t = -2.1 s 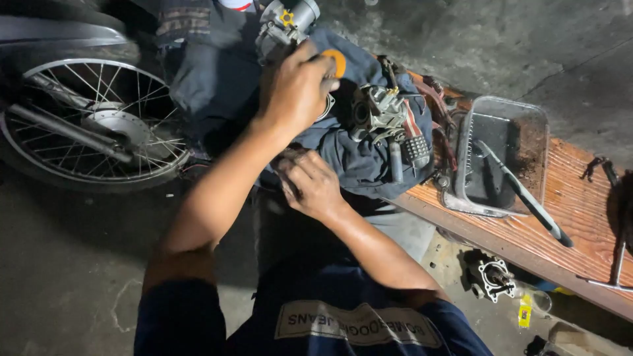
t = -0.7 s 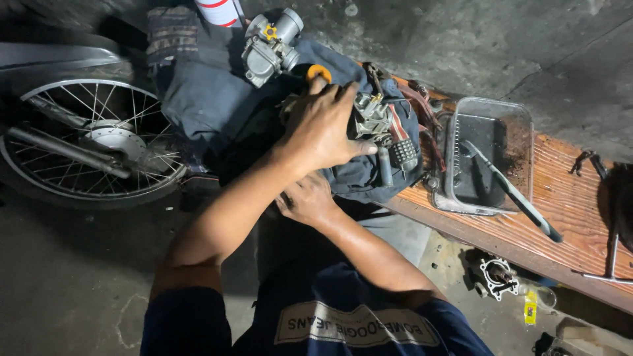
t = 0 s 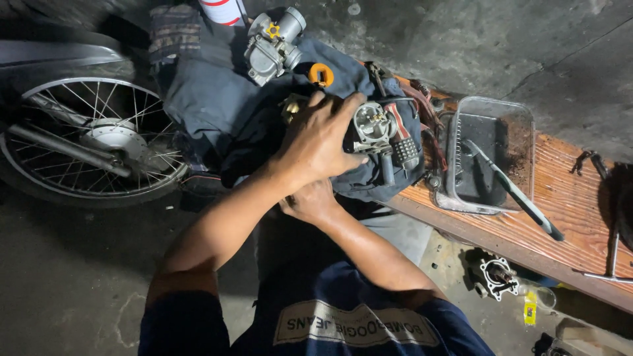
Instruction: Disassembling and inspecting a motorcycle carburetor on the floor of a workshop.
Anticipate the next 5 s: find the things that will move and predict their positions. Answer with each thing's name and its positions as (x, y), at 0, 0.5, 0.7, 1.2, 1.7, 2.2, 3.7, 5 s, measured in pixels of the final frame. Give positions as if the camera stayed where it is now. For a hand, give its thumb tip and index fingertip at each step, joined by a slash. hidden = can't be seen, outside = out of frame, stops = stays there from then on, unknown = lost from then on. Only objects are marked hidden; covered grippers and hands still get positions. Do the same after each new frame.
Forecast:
open metal carburetor body with brass jets: (372, 127) (368, 119) (365, 120) (351, 136) (342, 156) (338, 161) (321, 160) (295, 134)
left hand: (360, 160)/(361, 99) (371, 145)/(344, 100) (370, 145)/(345, 107) (358, 170)/(335, 107) (348, 192)/(323, 128) (339, 181)/(322, 143) (320, 175)/(307, 145) (310, 163)/(272, 109)
right hand: (276, 192)/(287, 189) (278, 188)/(285, 186) (276, 189)/(284, 186) (272, 196)/(285, 184) (273, 196)/(285, 184) (318, 197)/(328, 186) (331, 199)/(337, 188) (289, 197)/(292, 181)

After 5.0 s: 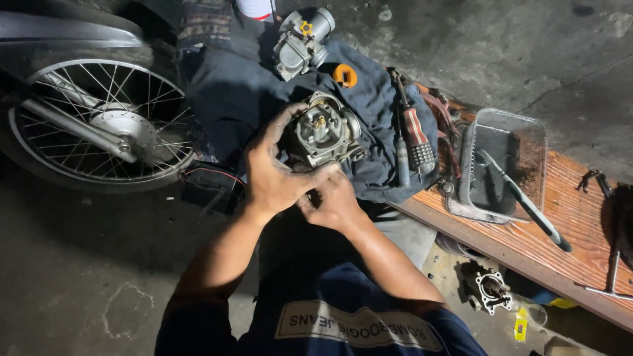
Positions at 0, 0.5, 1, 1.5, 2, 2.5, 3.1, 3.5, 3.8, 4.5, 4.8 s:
open metal carburetor body with brass jets: (325, 135) (325, 137) (329, 132) (356, 115) (366, 102) (368, 102) (369, 103) (358, 102) (371, 121) (373, 133) (372, 138)
left hand: (336, 166)/(305, 109) (339, 167)/(307, 108) (319, 143)/(319, 128) (324, 116)/(341, 117) (335, 112)/(354, 117) (336, 108)/(357, 119) (337, 111)/(358, 124) (383, 134)/(349, 89) (376, 139)/(359, 100) (378, 155)/(357, 109) (370, 156)/(360, 111)
right hand: (304, 197)/(308, 182) (322, 187)/(326, 184) (348, 176)/(354, 172) (365, 163)/(377, 148) (376, 154)/(385, 137) (375, 155)/(386, 138) (377, 156)/(386, 139) (379, 149)/(385, 135) (373, 150)/(373, 145) (391, 158)/(390, 169) (409, 160)/(410, 160)

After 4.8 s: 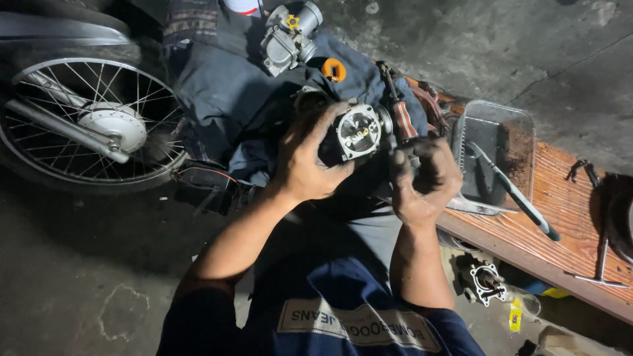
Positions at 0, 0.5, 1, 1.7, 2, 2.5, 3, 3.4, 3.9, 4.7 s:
left hand: (360, 150)/(348, 104) (350, 157)/(362, 112) (347, 158)/(364, 109) (353, 156)/(364, 108) (355, 156)/(368, 108) (355, 157)/(366, 103) (351, 162)/(368, 107) (354, 162)/(368, 110) (368, 160)/(355, 107) (372, 159)/(356, 114)
right hand: (398, 153)/(400, 152) (363, 143)/(376, 142) (369, 145)/(376, 133) (366, 135)/(379, 126) (368, 136)/(379, 127) (369, 135)/(383, 125) (369, 134)/(382, 131) (378, 139)/(389, 133) (448, 130)/(460, 128) (399, 188)/(418, 173)

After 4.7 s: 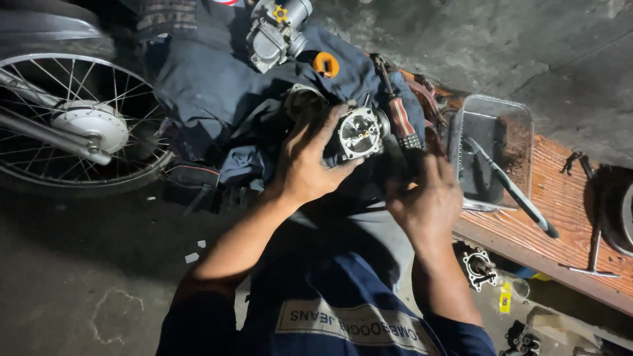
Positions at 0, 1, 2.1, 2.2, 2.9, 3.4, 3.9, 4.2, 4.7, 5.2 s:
open metal carburetor body with brass jets: (360, 133) (376, 146) (377, 143) stops
slim grey-handled screwdriver: (395, 151) (462, 174) (448, 178) (440, 179) (428, 176) (432, 176) (434, 175) (431, 176) (439, 168) (439, 168)
left hand: (369, 153)/(352, 107) (351, 166)/(370, 120) (353, 158)/(371, 118) (365, 164)/(370, 120) (366, 164)/(371, 121) (361, 164)/(368, 122) (361, 167)/(368, 122) (361, 164)/(368, 123) (354, 161)/(367, 122) (357, 157)/(365, 121)
right hand: (396, 181)/(415, 165) (513, 189)/(553, 167) (480, 196)/(518, 181) (463, 201)/(509, 188) (437, 199)/(477, 180) (438, 204)/(466, 196) (430, 206)/(489, 176) (435, 202)/(480, 182) (431, 177)/(492, 158) (444, 182)/(478, 166)

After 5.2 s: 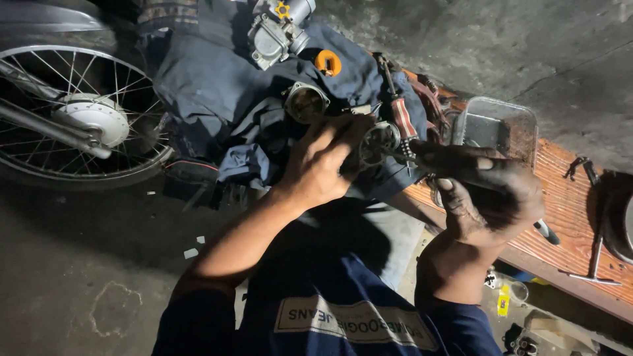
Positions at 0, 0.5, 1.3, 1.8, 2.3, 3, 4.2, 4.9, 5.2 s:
open metal carburetor body with brass jets: (377, 141) (378, 143) (380, 139) (383, 135) stops
slim grey-handled screwdriver: (443, 170) (443, 169) (453, 162) (454, 158) (462, 140) (465, 138) (465, 133) stops
left hand: (361, 157)/(370, 121) (365, 159)/(371, 123) (376, 168)/(380, 115) (388, 146)/(390, 125) (381, 147)/(393, 126) (378, 151)/(384, 132) (379, 150)/(386, 130) stops
right hand: (447, 184)/(482, 169) (458, 191)/(494, 159) (460, 168)/(519, 125) (462, 183)/(498, 132) (474, 142)/(505, 113) (471, 148)/(509, 117) (467, 137)/(523, 98) (475, 140)/(540, 95) (473, 139)/(536, 103)

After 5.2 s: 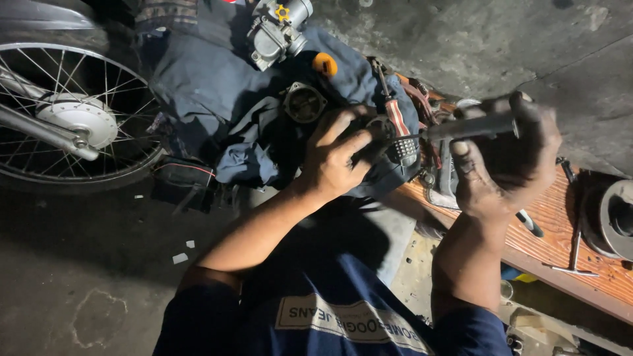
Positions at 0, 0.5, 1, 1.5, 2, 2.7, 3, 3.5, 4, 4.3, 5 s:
slim grey-handled screwdriver: (455, 130) (451, 131) (452, 128) (452, 130) (450, 135) (451, 140) (450, 144) (451, 147) (472, 181) hidden hidden
right hand: (459, 137)/(517, 101) (461, 140)/(510, 109) (467, 137)/(520, 107) (466, 134)/(514, 110) (465, 139)/(520, 107) (456, 153)/(496, 118) (471, 156)/(516, 115) (462, 155)/(521, 113) (511, 153)/(536, 122) (432, 144)/(441, 130) (383, 153)/(390, 142)

